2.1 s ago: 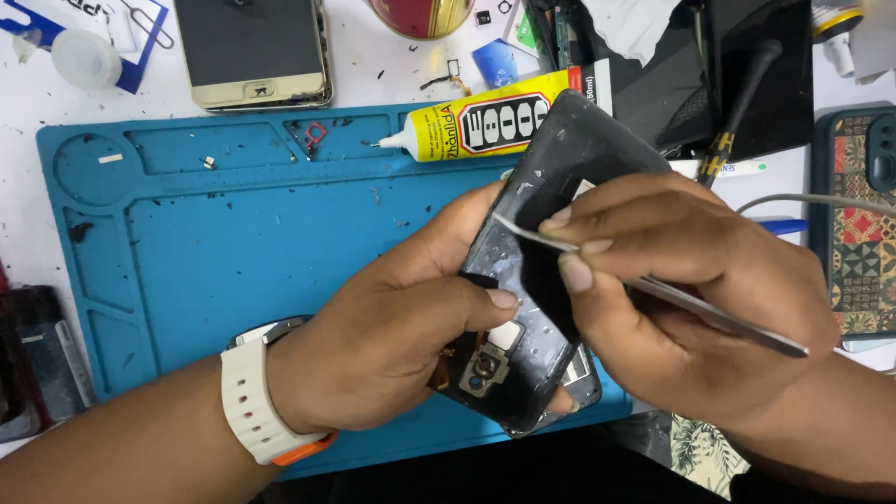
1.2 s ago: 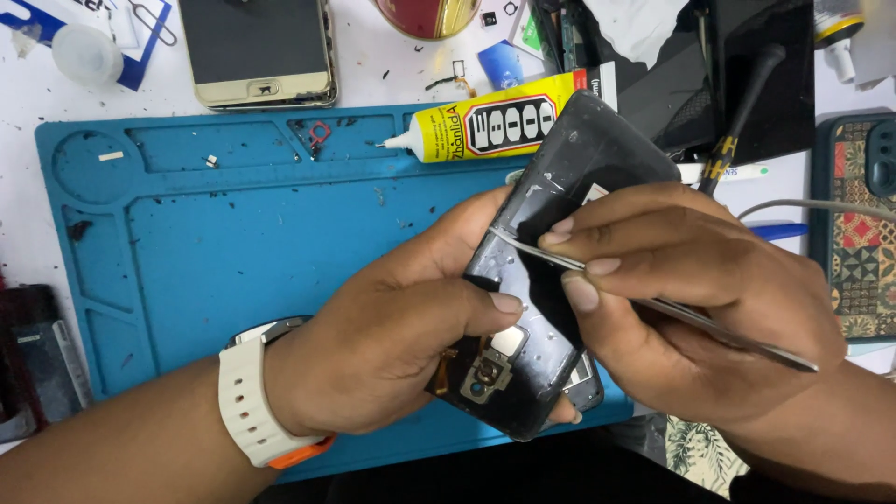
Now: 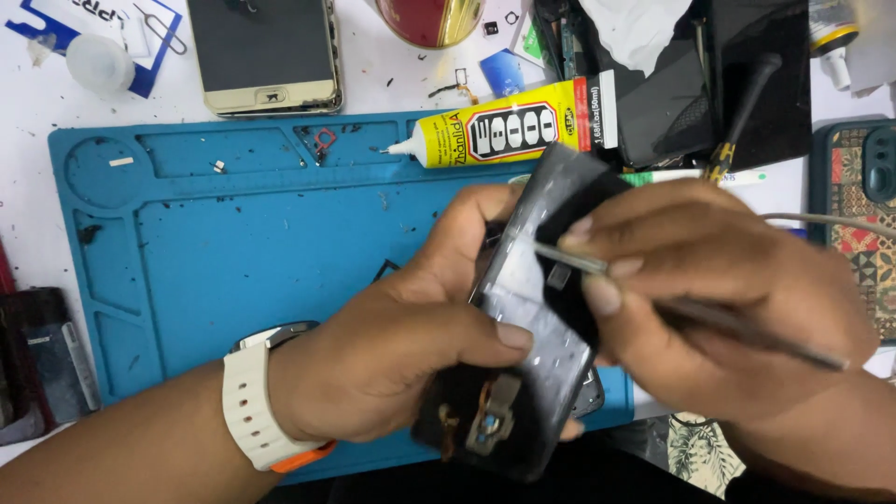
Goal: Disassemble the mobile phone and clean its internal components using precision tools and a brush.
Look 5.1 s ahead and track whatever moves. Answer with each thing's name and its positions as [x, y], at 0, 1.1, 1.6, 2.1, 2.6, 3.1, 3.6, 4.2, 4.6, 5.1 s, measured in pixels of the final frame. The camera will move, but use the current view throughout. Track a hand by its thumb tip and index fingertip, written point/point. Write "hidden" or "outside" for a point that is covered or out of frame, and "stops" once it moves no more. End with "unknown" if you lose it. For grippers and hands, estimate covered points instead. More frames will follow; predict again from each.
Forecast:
black phone back cover: [535, 311] [514, 345] [524, 349] [513, 351] [512, 349] [511, 353] stops
curved metal tweezers: [679, 305] [655, 329] [659, 322] [650, 334] [653, 324] [641, 336] [645, 328] [656, 319] [654, 328] [657, 332]
left hand: [533, 341]/[566, 208] [533, 324]/[559, 186] [537, 328]/[564, 185] [528, 333]/[562, 190] [529, 335]/[568, 198] [527, 337]/[569, 203] [530, 343]/[569, 197] [527, 342]/[565, 195] [527, 344]/[567, 199] [531, 346]/[573, 204]
right hand: [588, 284]/[610, 276] [573, 301]/[591, 298] [578, 289]/[598, 287] [573, 321]/[590, 302] [555, 288]/[584, 293] [546, 302]/[577, 306] [549, 298]/[581, 299] [556, 286]/[588, 291] [550, 297]/[585, 300] [550, 297]/[584, 301]

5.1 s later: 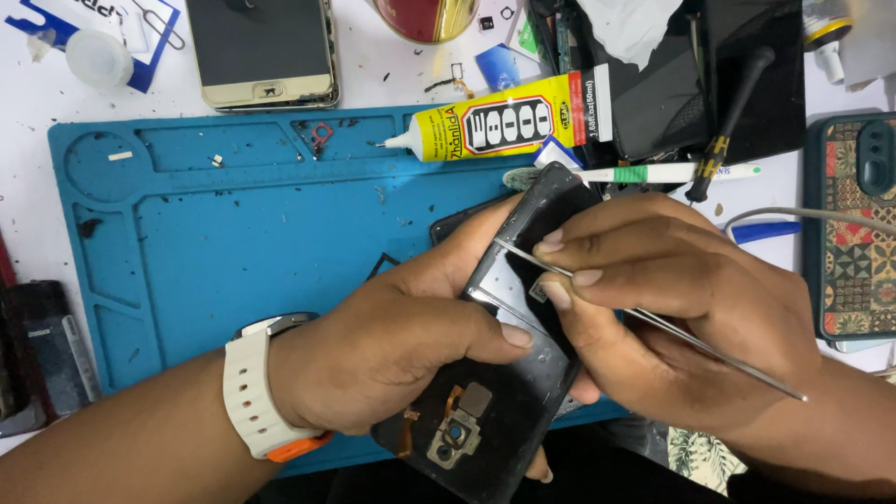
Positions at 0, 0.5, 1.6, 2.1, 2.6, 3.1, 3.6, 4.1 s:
curved metal tweezers: [651, 318] [644, 323] [646, 314] [673, 298] [676, 303] [672, 310] [673, 315] [685, 300]
left hand: [527, 332]/[568, 195] [523, 339]/[566, 193] [524, 334]/[550, 169] [534, 336]/[557, 163] [538, 345]/[566, 175] [540, 348]/[569, 172] [536, 352]/[574, 179] [537, 346]/[566, 169]
right hand: [546, 286]/[579, 289] [546, 288]/[577, 295] [549, 283]/[581, 279] [571, 272]/[583, 273] [569, 278]/[592, 280] [581, 272]/[600, 286] [579, 285]/[594, 290] [575, 263]/[571, 274]

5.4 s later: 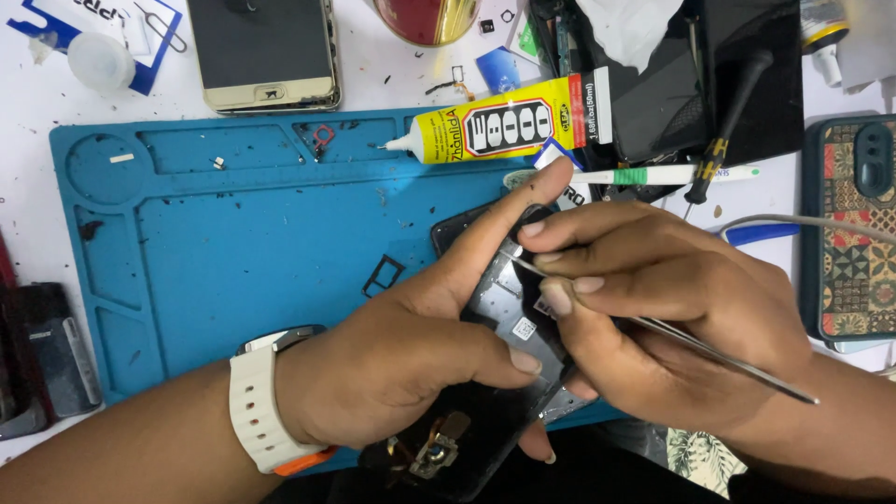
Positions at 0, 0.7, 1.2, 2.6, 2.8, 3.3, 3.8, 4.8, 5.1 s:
curved metal tweezers: [658, 326] [653, 326] [662, 326] [679, 330] [668, 331] [667, 331] [674, 327] stops
left hand: [538, 358]/[560, 165] [541, 368]/[568, 172] [543, 365]/[562, 170] [546, 374]/[574, 172] [541, 367]/[569, 174] stops
right hand: [564, 294]/[586, 304] [553, 308]/[583, 314] [556, 291]/[566, 321] [559, 295]/[583, 305] [560, 292]/[585, 306] [566, 289]/[579, 306] [578, 290]/[594, 305] stops

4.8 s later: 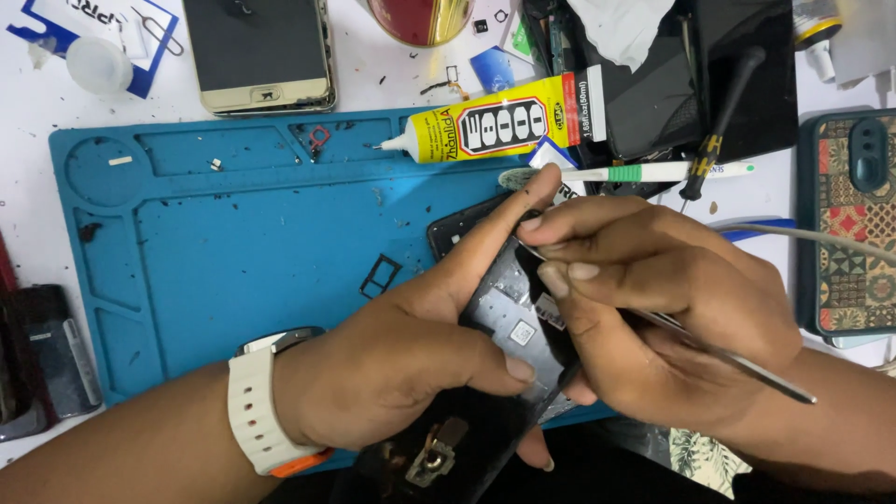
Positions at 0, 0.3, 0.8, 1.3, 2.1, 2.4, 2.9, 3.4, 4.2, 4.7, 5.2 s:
curved metal tweezers: [664, 321] [665, 317] [655, 331] [664, 319] [665, 324] [663, 331] [656, 338] [660, 328] [669, 332] stops
left hand: [530, 367]/[554, 170] [530, 364]/[551, 169] [529, 374]/[553, 173] [528, 371]/[551, 174] [528, 378]/[555, 176] [527, 384]/[559, 178] [531, 383]/[558, 178] [526, 383]/[553, 175] stops
right hand: [571, 282]/[592, 300] [559, 277]/[593, 297] [557, 298]/[571, 309] [564, 280]/[591, 299] [567, 289]/[587, 300] [561, 298]/[577, 307] [546, 303]/[568, 314] [549, 292]/[575, 307] [558, 293]/[581, 304] stops

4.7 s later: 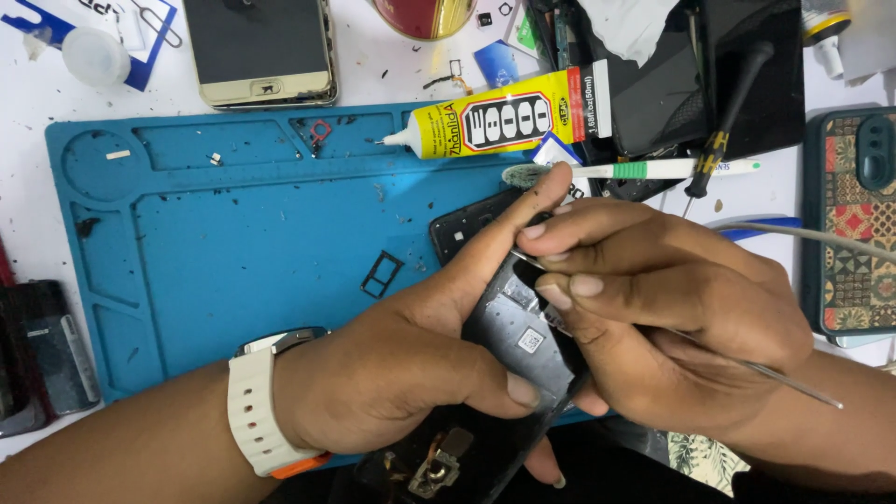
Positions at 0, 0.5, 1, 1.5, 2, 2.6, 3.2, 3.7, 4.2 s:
black phone back cover: [498, 368] [502, 368] [513, 346] [506, 357] [502, 358] [508, 359] stops
curved metal tweezers: [676, 332] [680, 326] [726, 259] [685, 313] [671, 314] [669, 305] [661, 308] [660, 308] [674, 307]
left hand: [527, 393]/[564, 175] [530, 388]/[565, 171] [545, 338]/[579, 173] [542, 319]/[581, 182] [538, 317]/[582, 186] [544, 320]/[581, 193] [548, 321]/[583, 202] [544, 315]/[578, 200] [541, 314]/[577, 198]
right hand: [554, 288]/[582, 304] [560, 288]/[589, 301] [657, 238]/[693, 232] [587, 270]/[621, 284] [579, 284]/[603, 293] [591, 286]/[612, 277] [583, 286]/[604, 283] [581, 279]/[606, 277] [577, 270]/[604, 284]

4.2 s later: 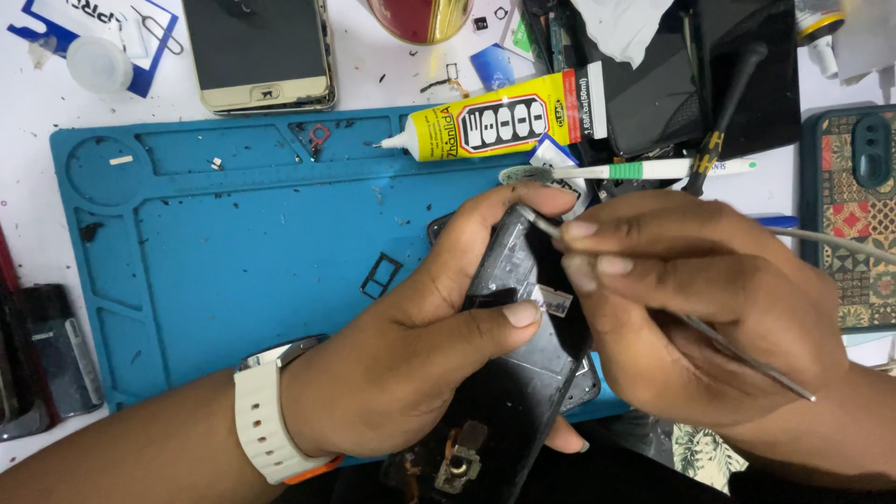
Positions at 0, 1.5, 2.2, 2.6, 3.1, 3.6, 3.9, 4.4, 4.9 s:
curved metal tweezers: [666, 304] [691, 310] [680, 293] [671, 294] [671, 300] [661, 311] [691, 293] [684, 292] [695, 287]
left hand: [534, 310]/[570, 197] [541, 313]/[581, 198] [533, 310]/[575, 187] [531, 308]/[576, 184] [534, 312]/[574, 185] [534, 308]/[569, 182] [533, 309]/[566, 170] [523, 308]/[560, 180] [528, 308]/[560, 176]
right hand: [571, 269]/[597, 282] [598, 275]/[619, 285] [580, 255]/[615, 271] [575, 251]/[610, 272] [574, 264]/[610, 282] [560, 285]/[589, 289] [597, 256]/[633, 268] [583, 250]/[613, 267] [595, 238]/[610, 266]

